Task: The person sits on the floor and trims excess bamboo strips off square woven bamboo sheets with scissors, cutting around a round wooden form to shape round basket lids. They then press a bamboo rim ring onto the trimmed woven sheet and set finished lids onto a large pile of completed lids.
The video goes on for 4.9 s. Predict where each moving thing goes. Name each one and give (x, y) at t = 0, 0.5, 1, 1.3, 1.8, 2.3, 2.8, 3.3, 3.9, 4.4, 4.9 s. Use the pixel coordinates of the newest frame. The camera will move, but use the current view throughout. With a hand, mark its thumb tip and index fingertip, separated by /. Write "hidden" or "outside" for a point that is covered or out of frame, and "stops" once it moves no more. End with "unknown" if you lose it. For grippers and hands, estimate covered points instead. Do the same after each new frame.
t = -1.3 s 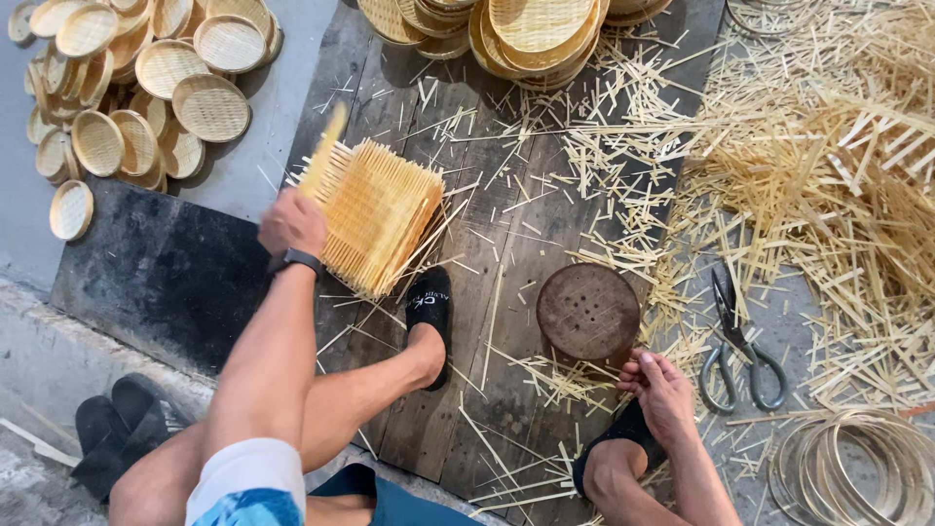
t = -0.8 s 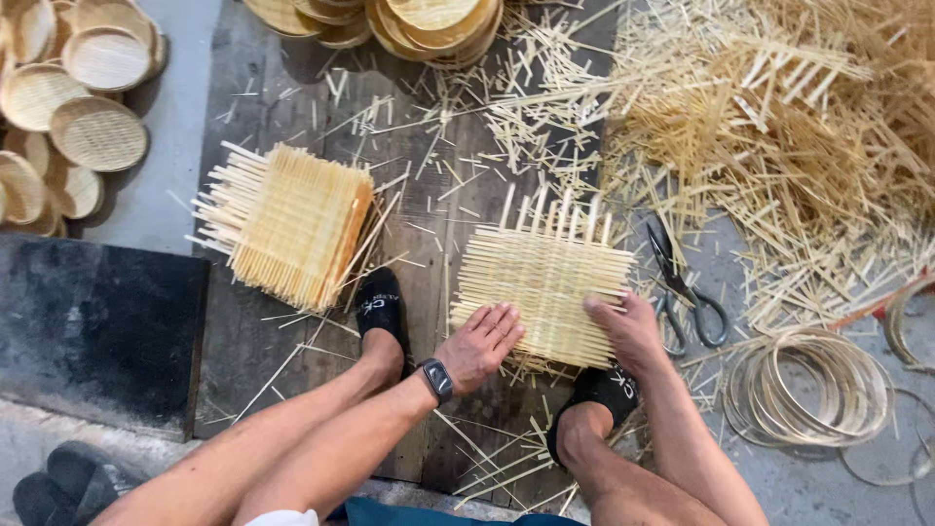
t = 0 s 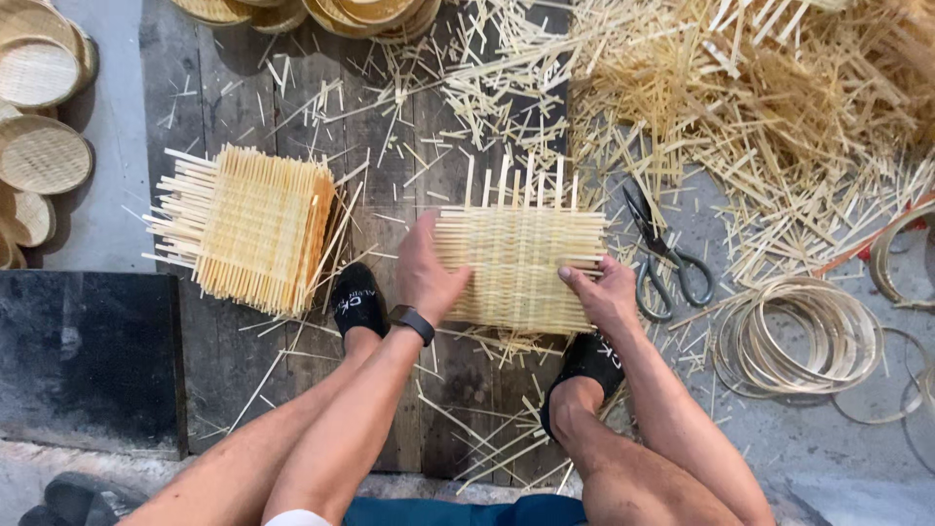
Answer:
bamboo rim ring: hidden hidden (808, 343) (782, 319) (622, 351) (589, 389) (522, 281) (520, 306) (520, 262) (511, 263) (507, 261)
left hand: (476, 273)/(460, 230) (490, 319)/(513, 273) (499, 319)/(512, 262) (540, 282)/(527, 249) (565, 271)/(588, 281) (503, 233)/(516, 305) (431, 214)/(465, 225) (476, 220)/(475, 245) (471, 249)/(467, 238) (465, 243)/(463, 235) (465, 241)/(460, 233)
right hand: (562, 270)/(566, 260) (649, 278)/(660, 271) (826, 340)/(872, 335) (831, 320)/(839, 312) (625, 356)/(636, 316) (540, 310)/(534, 307) (630, 212)/(590, 233) (583, 237)/(575, 274) (566, 252)/(577, 241) (561, 253)/(569, 244) (554, 246)/(560, 239)

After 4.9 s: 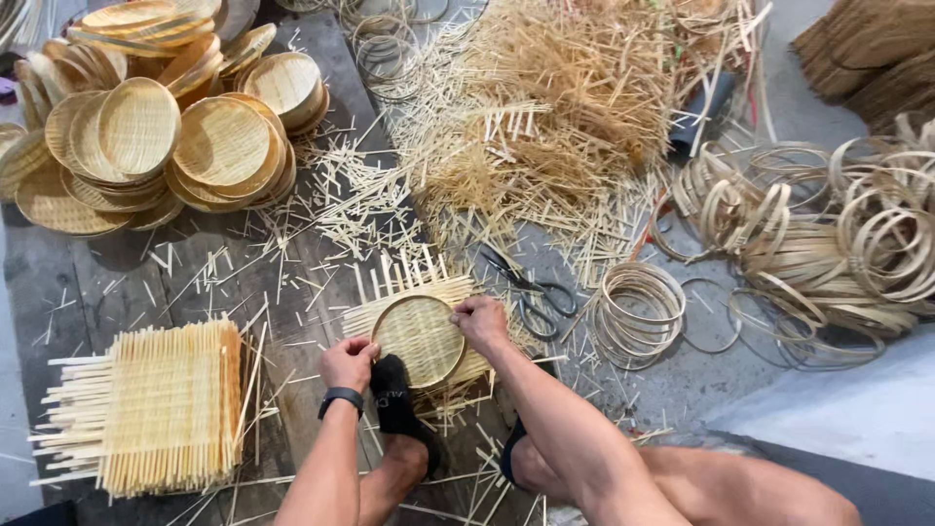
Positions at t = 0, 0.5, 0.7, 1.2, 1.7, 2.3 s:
square woven bamboo sheet: (418, 336) (418, 336) (410, 333) (428, 323) (423, 344) (438, 347)
left hand: (377, 339)/(370, 335) (379, 347)/(371, 343) (383, 329)/(378, 320) (401, 307)/(402, 304) (401, 303)/(397, 305) (414, 316)/(401, 310)
right hand: (449, 312)/(451, 305) (448, 316)/(452, 309) (442, 349)/(431, 331) (408, 387)/(397, 346) (410, 294)/(411, 295) (521, 281)/(526, 276)

